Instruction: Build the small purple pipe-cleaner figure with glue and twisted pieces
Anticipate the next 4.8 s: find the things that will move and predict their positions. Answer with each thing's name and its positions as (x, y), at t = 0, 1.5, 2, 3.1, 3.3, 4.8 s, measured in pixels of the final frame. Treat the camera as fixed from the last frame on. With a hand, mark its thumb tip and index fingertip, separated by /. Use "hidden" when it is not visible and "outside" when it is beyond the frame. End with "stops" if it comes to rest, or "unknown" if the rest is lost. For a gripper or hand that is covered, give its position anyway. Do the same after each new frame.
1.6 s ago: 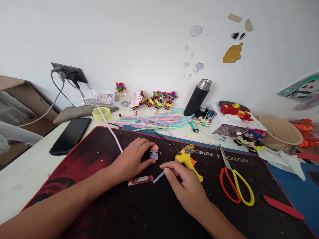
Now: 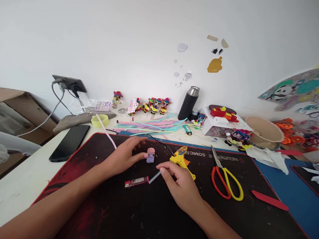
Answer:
short pink pipe-cleaner piece: hidden (162, 118) (163, 113) (161, 149) (161, 150) (152, 146)
left hand: (147, 153)/(149, 139) (164, 118)/(163, 119) (165, 104)/(162, 105) (159, 150)/(159, 148) (159, 152)/(161, 151) (150, 146)/(149, 151)
right hand: (161, 168)/(156, 169) (160, 173)/(155, 172) (158, 175)/(152, 174) (164, 148)/(160, 152) (164, 148)/(159, 154) (184, 168)/(181, 162)

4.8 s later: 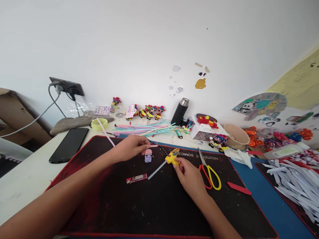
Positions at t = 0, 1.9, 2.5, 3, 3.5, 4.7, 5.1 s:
yellow hot glue gun: (172, 159) (183, 155) (180, 156) (179, 155) (182, 152) (189, 150) (188, 152)
left hand: (151, 146)/(149, 151) (173, 167)/(161, 177) unknown
right hand: (177, 165)/(174, 161) (183, 165)/(178, 166) (183, 166)/(179, 168) (183, 168)/(179, 169) (182, 170)/(177, 171) (180, 171)/(174, 173) (178, 169)/(172, 173)

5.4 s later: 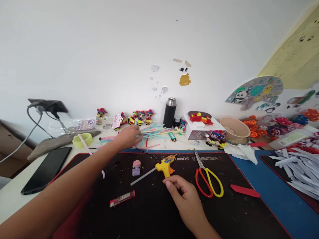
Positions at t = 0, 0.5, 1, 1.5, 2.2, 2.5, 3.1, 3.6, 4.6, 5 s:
yellow hot glue gun: (165, 166) (159, 172) stops
short red pipe-cleaner piece: hidden hidden (144, 133) (141, 151) (148, 150) (144, 151) (146, 153) (148, 157) (136, 145) (136, 148)
left hand: (142, 136)/(142, 137) (147, 141)/(149, 144) (148, 130)/(145, 132) (140, 148)/(136, 150) (127, 138)/(126, 138) (142, 154)/(145, 145) (143, 155)/(145, 154) (145, 160)/(149, 160) (135, 149)/(131, 154) (132, 151)/(130, 156)
right hand: (166, 181)/(162, 186) (165, 182)/(161, 187) (165, 179)/(160, 184) (140, 154)/(139, 158) (152, 149)/(150, 158) (150, 150)/(149, 159) (152, 148)/(150, 155) (151, 150)/(151, 157) (166, 158)/(166, 165) (203, 184)/(206, 177)

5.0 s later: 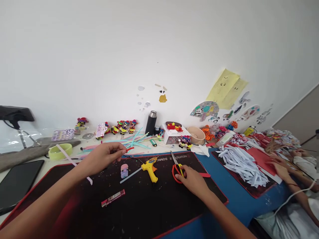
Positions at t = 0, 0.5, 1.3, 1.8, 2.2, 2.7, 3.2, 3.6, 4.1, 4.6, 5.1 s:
red and yellow scissors: (177, 167) (175, 169) (147, 165) (172, 167) stops
red lighter: (113, 198) (113, 198) (113, 198) (113, 198) (113, 198) (113, 202) (129, 160) (134, 156) (134, 152) (135, 154) (138, 155)
short red pipe-cleaner piece: (129, 149) (133, 154) (140, 158) (132, 149) (131, 150) (132, 152) (123, 141) (131, 147) (132, 146) (132, 149) (134, 150)
left hand: (128, 150)/(123, 157) (133, 155)/(128, 161) (139, 158)/(136, 162) (132, 150)/(129, 156) (131, 150)/(129, 156) (131, 153)/(129, 158) (124, 143)/(122, 148) (131, 149)/(129, 154) (132, 148)/(130, 153) (131, 150)/(128, 155) (132, 151)/(128, 157)
right hand: (178, 174)/(179, 169) (174, 172)/(176, 171) (145, 171)/(146, 165) (173, 169)/(173, 165) (144, 188)/(142, 184) (109, 206)/(115, 198) (123, 159)/(126, 161) (129, 158)/(131, 161) (134, 151)/(133, 159) (133, 152)/(134, 157) (137, 149)/(137, 162)

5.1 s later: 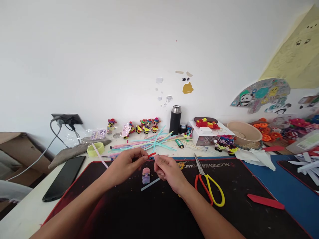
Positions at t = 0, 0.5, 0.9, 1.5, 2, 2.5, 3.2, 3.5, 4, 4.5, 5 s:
red lighter: (157, 161) (158, 160) (157, 161) (158, 161) (159, 161) (158, 162) (156, 161) (161, 156) (160, 156) (163, 154) (156, 158)
right hand: (155, 154)/(156, 169) (154, 157)/(161, 170) (154, 159)/(160, 170) (153, 160)/(158, 172) (154, 160)/(158, 171) (152, 162)/(153, 173) (149, 161)/(151, 171) (156, 154)/(159, 161) (154, 154)/(160, 161) (157, 153)/(162, 160) (152, 157)/(154, 165)

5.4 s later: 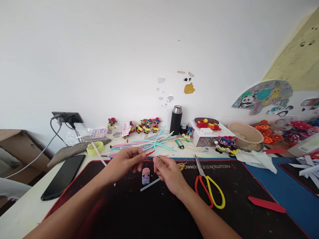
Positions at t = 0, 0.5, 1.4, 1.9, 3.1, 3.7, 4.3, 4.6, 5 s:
red lighter: (158, 160) (157, 162) (159, 161) (156, 163) (157, 162) (163, 154) stops
short red pipe-cleaner piece: (150, 153) (152, 155) (153, 158) (154, 158) (154, 158) (152, 155) (154, 158) (154, 159) (150, 154)
left hand: (149, 154)/(143, 164) (152, 156)/(145, 165) (154, 158)/(148, 167) (154, 157)/(147, 167) (153, 160)/(150, 165) (149, 158)/(148, 161) (153, 159)/(149, 166) (154, 161)/(149, 170) (151, 156)/(146, 163)
right hand: (155, 156)/(157, 170) (151, 160)/(157, 174) (154, 161)/(159, 172) (151, 164)/(155, 174) (151, 163)/(152, 174) (159, 151)/(159, 162) (159, 152)/(163, 159) (158, 153)/(161, 159) (158, 152)/(160, 160)

